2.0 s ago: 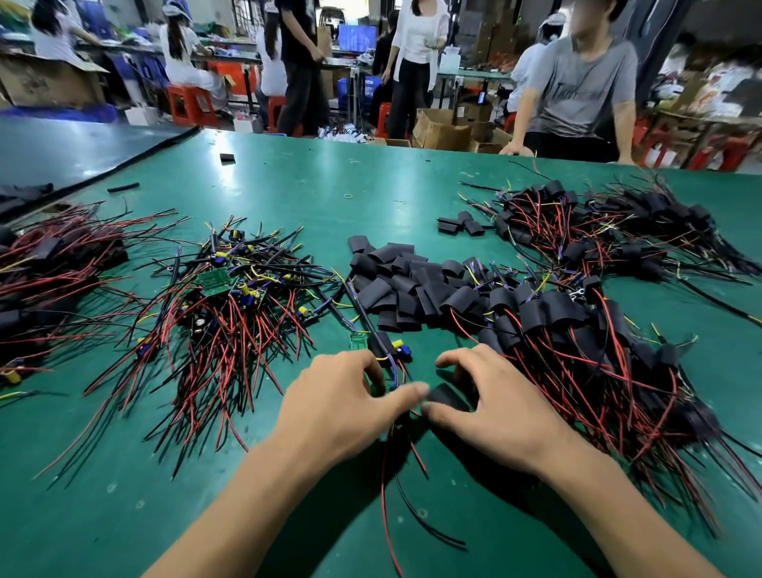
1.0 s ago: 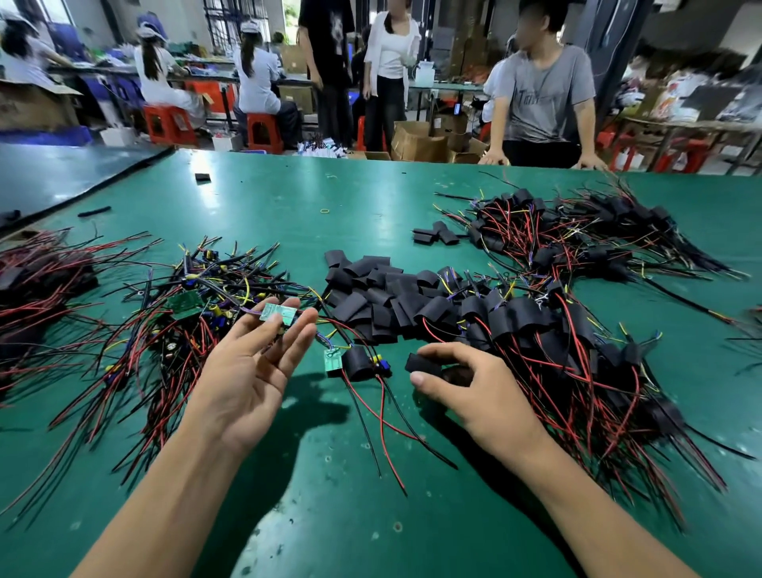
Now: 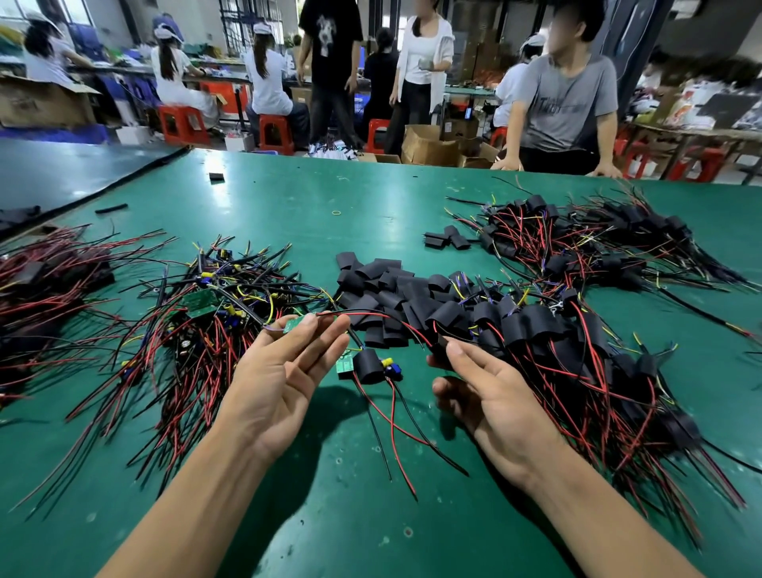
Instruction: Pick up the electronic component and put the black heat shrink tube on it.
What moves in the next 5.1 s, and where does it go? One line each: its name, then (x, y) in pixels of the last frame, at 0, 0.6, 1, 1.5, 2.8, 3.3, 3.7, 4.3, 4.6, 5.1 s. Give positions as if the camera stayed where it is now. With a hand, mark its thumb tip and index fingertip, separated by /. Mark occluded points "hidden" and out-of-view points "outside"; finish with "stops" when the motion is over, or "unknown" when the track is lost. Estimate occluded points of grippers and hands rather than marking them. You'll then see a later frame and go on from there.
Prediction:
small circuit board with wires: (298, 324) (293, 321) (293, 322) (292, 323) (397, 357) (399, 358) (394, 366) (403, 376) (412, 370) (402, 349)
black heat shrink tube: (441, 352) (439, 352) (433, 351) (432, 347) (429, 354) (420, 360) (411, 370) (416, 381) (439, 382) (429, 351)
left hand: (317, 320)/(301, 311) (312, 317)/(303, 313) (313, 317)/(304, 315) (313, 318)/(299, 315) (387, 347)/(412, 345) (394, 352)/(407, 364) (399, 358)/(398, 374) (403, 364)/(406, 379) (401, 370)/(418, 354) (395, 349)/(411, 346)
right hand: (447, 350)/(429, 344) (444, 354)/(427, 344) (439, 355)/(421, 345) (435, 362)/(419, 344) (429, 358)/(413, 351) (417, 365)/(412, 365) (419, 360)/(404, 376) (419, 356)/(405, 385) (430, 354)/(425, 370) (418, 362)/(415, 349)

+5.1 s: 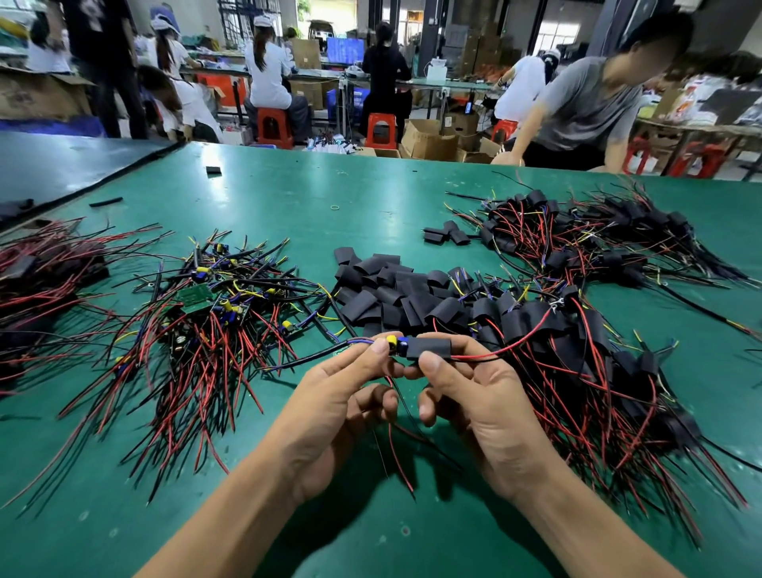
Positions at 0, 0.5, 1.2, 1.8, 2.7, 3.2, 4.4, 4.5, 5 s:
small circuit board with wires: (400, 346) (401, 342) (396, 348) (394, 358) (403, 349) (399, 353) (399, 354) (399, 352) (405, 361)
black heat shrink tube: (429, 348) (426, 348) (419, 353) (418, 359) (426, 348) (423, 354) (419, 354) (423, 353) (412, 362)
left hand: (393, 345)/(409, 342) (397, 351)/(410, 345) (391, 350)/(401, 343) (389, 349)/(397, 359) (393, 349)/(401, 349) (394, 352)/(417, 366) (396, 348)/(419, 340) (395, 347)/(420, 348) (392, 360)/(410, 369)
right hand: (417, 359)/(414, 345) (416, 360)/(408, 347) (404, 376)/(394, 335) (404, 384)/(401, 339) (444, 341)/(420, 325) (436, 345)/(413, 337) (411, 368)/(412, 342) (412, 364)/(412, 338) (412, 369)/(405, 355)

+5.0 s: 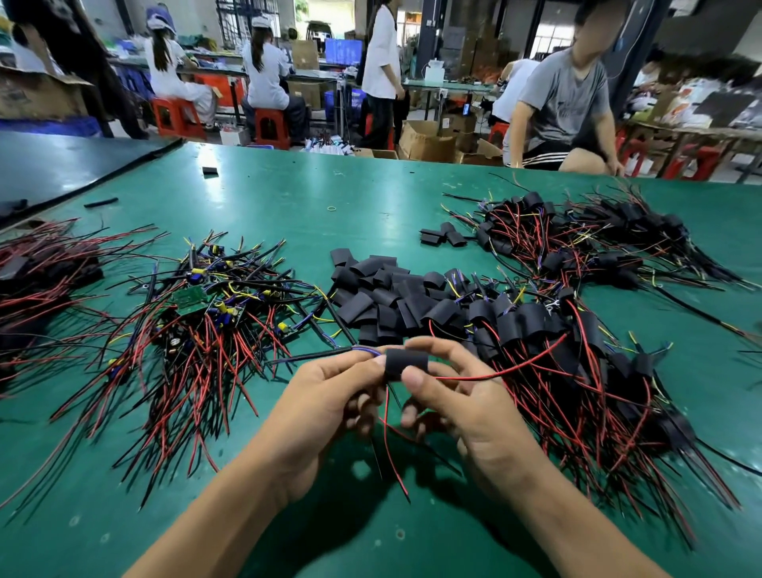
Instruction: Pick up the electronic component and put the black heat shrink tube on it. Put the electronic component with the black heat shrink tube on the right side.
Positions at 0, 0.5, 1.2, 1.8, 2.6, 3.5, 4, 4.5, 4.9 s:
small circuit board with wires: (399, 364) (485, 316) hidden hidden hidden hidden hidden hidden hidden
black heat shrink tube: (406, 365) (488, 316) hidden hidden hidden hidden hidden hidden hidden
small circuit board with wires: hidden (381, 366) (381, 366) (365, 370) (344, 375) (323, 348) (308, 333) (293, 318) (288, 316)
black heat shrink tube: hidden (366, 367) (394, 389) (420, 408) (443, 395) (435, 402) (445, 395) (430, 360) (430, 355)
left hand: (386, 363)/(405, 371) (369, 349)/(358, 378) (369, 356)/(369, 361) (386, 369)/(384, 380) (357, 338)/(352, 346) (330, 335)/(332, 338) (307, 320)/(307, 320) (279, 311)/(282, 310) (274, 309)/(277, 309)
right hand: (407, 371)/(400, 357) (495, 313)/(466, 322) (388, 408)/(375, 373) (391, 418)/(373, 374) (402, 407)/(413, 387) (407, 402)/(412, 401) (426, 400)/(435, 390) (427, 376)/(443, 353) (432, 372)/(445, 345)

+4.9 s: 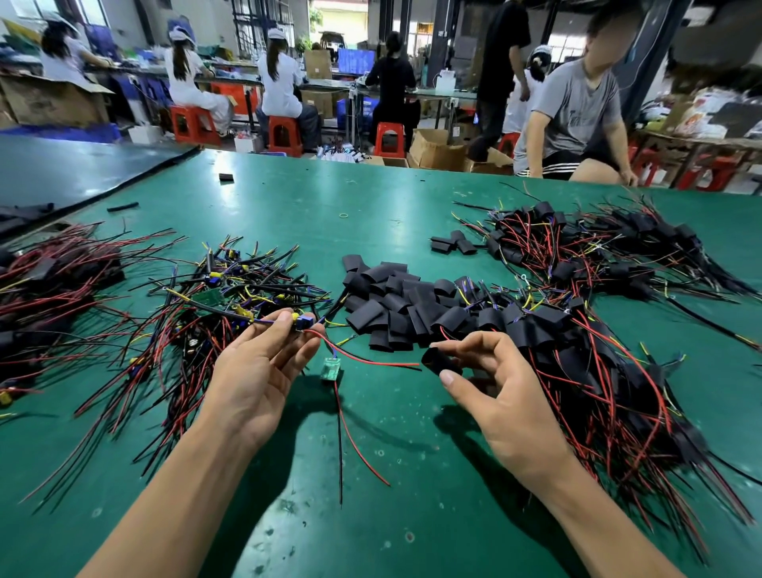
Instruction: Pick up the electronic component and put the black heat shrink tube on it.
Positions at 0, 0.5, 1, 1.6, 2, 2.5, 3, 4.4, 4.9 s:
small circuit board with wires: (302, 321) (299, 318) (338, 332) (382, 345) (374, 337) (383, 342) (407, 356) stops
black heat shrink tube: (441, 362) (429, 369) (424, 375) (429, 364) (417, 350) (424, 352) (437, 359) (429, 357) (421, 358)
left hand: (290, 314)/(293, 314) (288, 314)/(290, 312) (326, 325)/(327, 319) (373, 349)/(374, 342) (365, 346)/(370, 340) (372, 348)/(372, 341) (404, 371)/(391, 355) (398, 366)/(406, 355) (401, 367)/(409, 353)
right hand: (443, 379)/(456, 353) (431, 385)/(445, 359) (420, 389)/(442, 358) (474, 350)/(468, 322) (438, 370)/(416, 342) (442, 370)/(412, 350) (446, 358)/(423, 347) (436, 366)/(426, 352) (427, 360)/(423, 347)

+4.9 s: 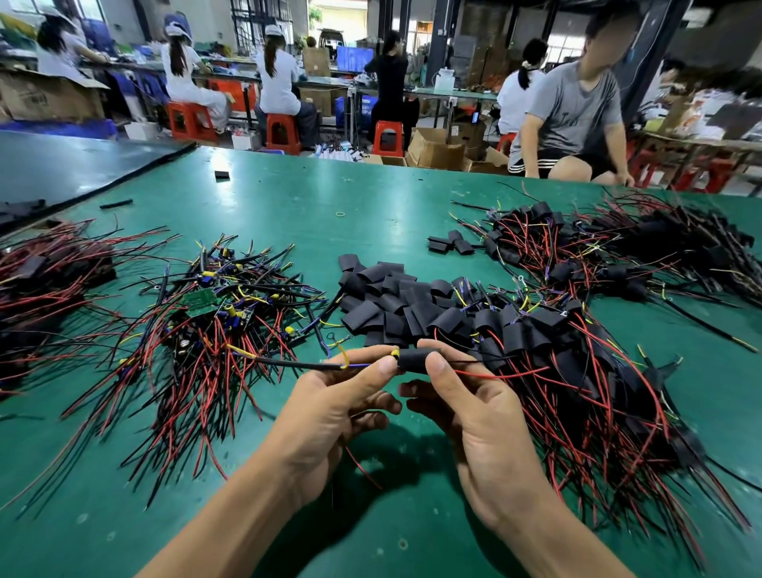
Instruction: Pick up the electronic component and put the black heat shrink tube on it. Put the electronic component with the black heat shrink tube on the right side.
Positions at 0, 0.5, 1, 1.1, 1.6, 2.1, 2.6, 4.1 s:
small circuit board with wires: (399, 359) (404, 363) (392, 385) (398, 379) (432, 369) (411, 388) stops
black heat shrink tube: (416, 360) (411, 362) (397, 385) (403, 379) (437, 369) hidden hidden (489, 424)
small circuit board with wires: hidden hidden hidden hidden hidden (322, 367) (325, 324) (345, 346)
left hand: (394, 370)/(403, 355) (405, 380)/(401, 354) (389, 387)/(383, 374) (394, 380)/(387, 372) (336, 349)/(318, 372) (335, 359)/(318, 353) (327, 331)/(331, 330) (353, 359)/(333, 336)
right hand: (421, 363)/(417, 349) (433, 357)/(402, 339) (410, 379)/(375, 379) (414, 372)/(378, 374) (424, 367)/(439, 363) (422, 377)/(421, 401) (422, 412)/(430, 401) (387, 420)/(386, 416)

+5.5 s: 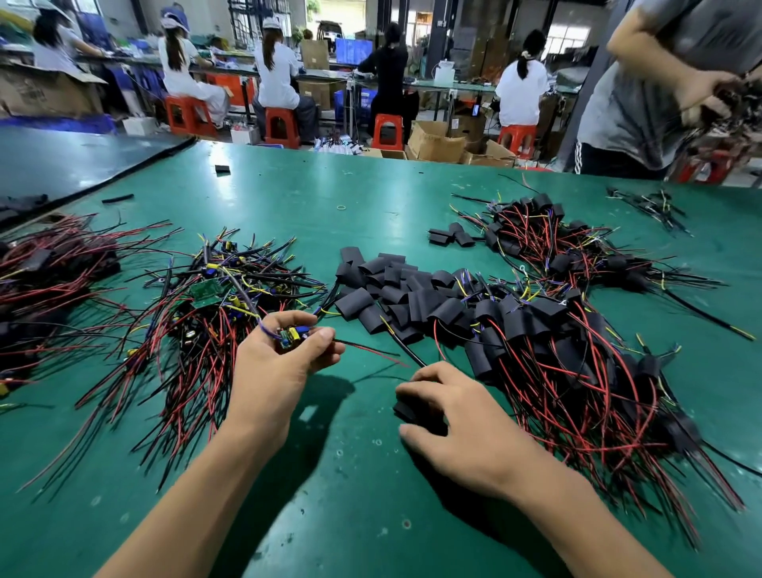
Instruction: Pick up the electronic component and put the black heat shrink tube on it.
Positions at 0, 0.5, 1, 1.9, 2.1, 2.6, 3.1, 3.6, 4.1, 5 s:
small circuit board with wires: (294, 337) (292, 337) (288, 338) (303, 339) (304, 340) (304, 337) (306, 339) (346, 352) (394, 350) (392, 342)
black heat shrink tube: (417, 411) (427, 401) (445, 348) (458, 345) (454, 347) (458, 341) (459, 343) (438, 349) (423, 352) (422, 347)
left hand: (328, 333)/(315, 320) (326, 329)/(314, 319) (327, 329)/(315, 319) (342, 339)/(330, 321) (342, 340)/(328, 322) (340, 336)/(327, 321) (343, 340)/(329, 324) (378, 347)/(377, 348) (396, 356)/(408, 348) (383, 343)/(397, 341)
right hand: (397, 424)/(391, 388) (406, 406)/(415, 383) (431, 358)/(442, 344) (437, 351)/(454, 335) (432, 355)/(448, 333) (437, 349)/(457, 329) (439, 348)/(458, 329) (440, 355)/(439, 341) (431, 360)/(418, 345) (423, 366)/(410, 342)

